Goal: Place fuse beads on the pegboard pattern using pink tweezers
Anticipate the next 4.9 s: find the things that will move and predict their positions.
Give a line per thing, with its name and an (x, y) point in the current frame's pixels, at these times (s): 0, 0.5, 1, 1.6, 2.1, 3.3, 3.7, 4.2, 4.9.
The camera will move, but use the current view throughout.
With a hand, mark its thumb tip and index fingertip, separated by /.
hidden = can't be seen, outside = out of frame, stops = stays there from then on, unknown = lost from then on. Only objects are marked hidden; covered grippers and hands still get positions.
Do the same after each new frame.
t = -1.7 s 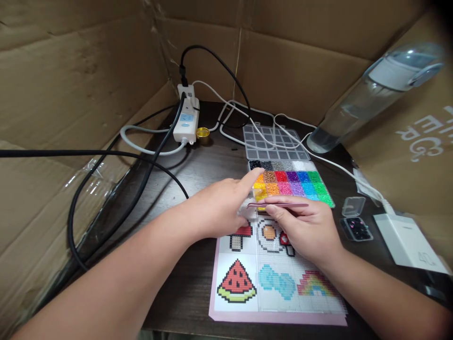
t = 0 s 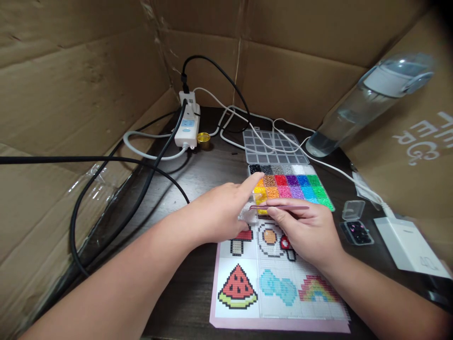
pink tweezers: (280, 207) (283, 208) (282, 207) (278, 208) (279, 207) (292, 207) (338, 219) (333, 241) (329, 242)
right hand: (268, 208)/(263, 206) (269, 208)/(264, 208) (269, 208)/(265, 207) (266, 208)/(260, 205) (267, 208)/(262, 205) (276, 204)/(272, 203) (321, 217)/(312, 215) (320, 238)/(312, 235) (319, 240)/(311, 237)

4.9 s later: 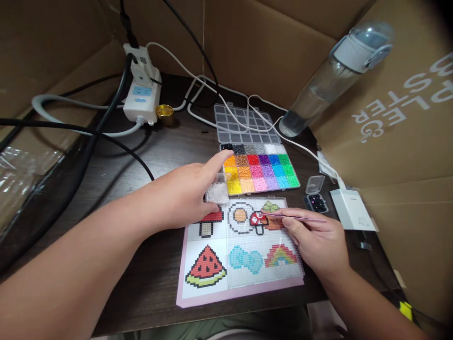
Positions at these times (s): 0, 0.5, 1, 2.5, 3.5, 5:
pink tweezers: (290, 216) (295, 214) (269, 184) (250, 189) (252, 191) (247, 195)
right hand: (282, 216)/(276, 214) (285, 213)/(279, 210) (254, 187)/(250, 182) (239, 190)/(232, 187) (240, 192)/(234, 192) (236, 195)/(229, 193)

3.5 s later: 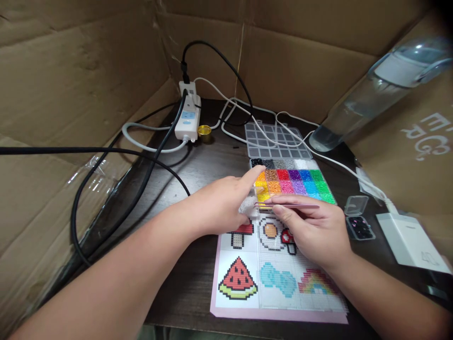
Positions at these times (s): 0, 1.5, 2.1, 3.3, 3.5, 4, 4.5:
pink tweezers: (288, 205) (283, 208) (280, 207) (284, 204) (286, 206) (280, 204) (278, 204)
right hand: (275, 205)/(269, 204) (270, 207)/(264, 205) (266, 206)/(260, 204) (271, 204)/(265, 202) (272, 204)/(266, 204) (267, 204)/(261, 201) (266, 204)/(259, 202)

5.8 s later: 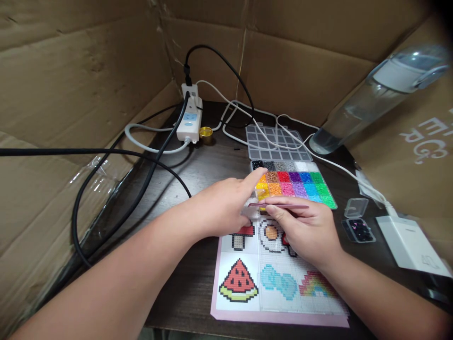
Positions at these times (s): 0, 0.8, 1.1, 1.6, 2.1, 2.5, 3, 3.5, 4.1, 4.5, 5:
pink tweezers: (280, 205) (300, 202) (367, 218) (338, 241) stops
right hand: (267, 205)/(262, 203) (283, 201)/(278, 198) (335, 214)/(331, 207) (324, 237)/(316, 234) stops

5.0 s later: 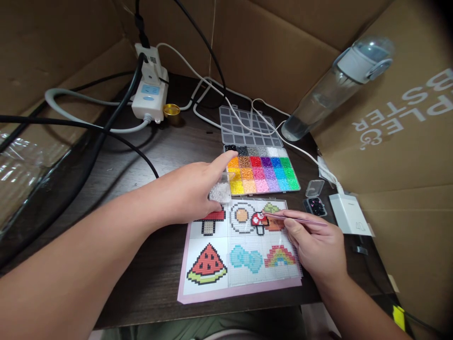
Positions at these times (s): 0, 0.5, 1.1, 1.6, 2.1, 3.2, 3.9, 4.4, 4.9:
pink tweezers: (295, 219) (295, 219) (295, 219) (295, 219) (296, 213) hidden (293, 194) (291, 196) (303, 195)
left hand: (219, 206)/(233, 153) (220, 206)/(234, 153) (218, 205)/(234, 154) (219, 206)/(233, 153) (220, 205)/(234, 153) (216, 207)/(233, 153) (262, 206)/(260, 199) (254, 199)/(254, 208) (259, 199)/(266, 208)

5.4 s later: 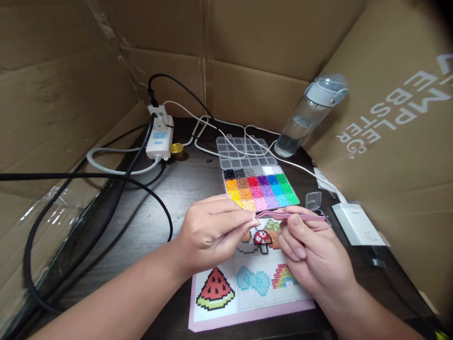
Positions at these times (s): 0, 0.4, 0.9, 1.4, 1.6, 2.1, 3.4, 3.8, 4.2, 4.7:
pink tweezers: (292, 215) (288, 214) (288, 216) (288, 216) (287, 216) (318, 216) (293, 239) (297, 234) stops
left hand: (256, 221)/(263, 226) (254, 222)/(261, 226) (253, 222)/(257, 225) (252, 223)/(255, 226) (252, 223)/(255, 226) (243, 210)/(243, 215) (237, 198)/(239, 208) stops
right hand: (289, 214)/(287, 210) (286, 214)/(285, 209) (284, 213)/(282, 211) (285, 215)/(283, 212) (285, 216)/(283, 212) (307, 219)/(305, 212) (281, 239)/(275, 238) (286, 235)/(281, 232) stops

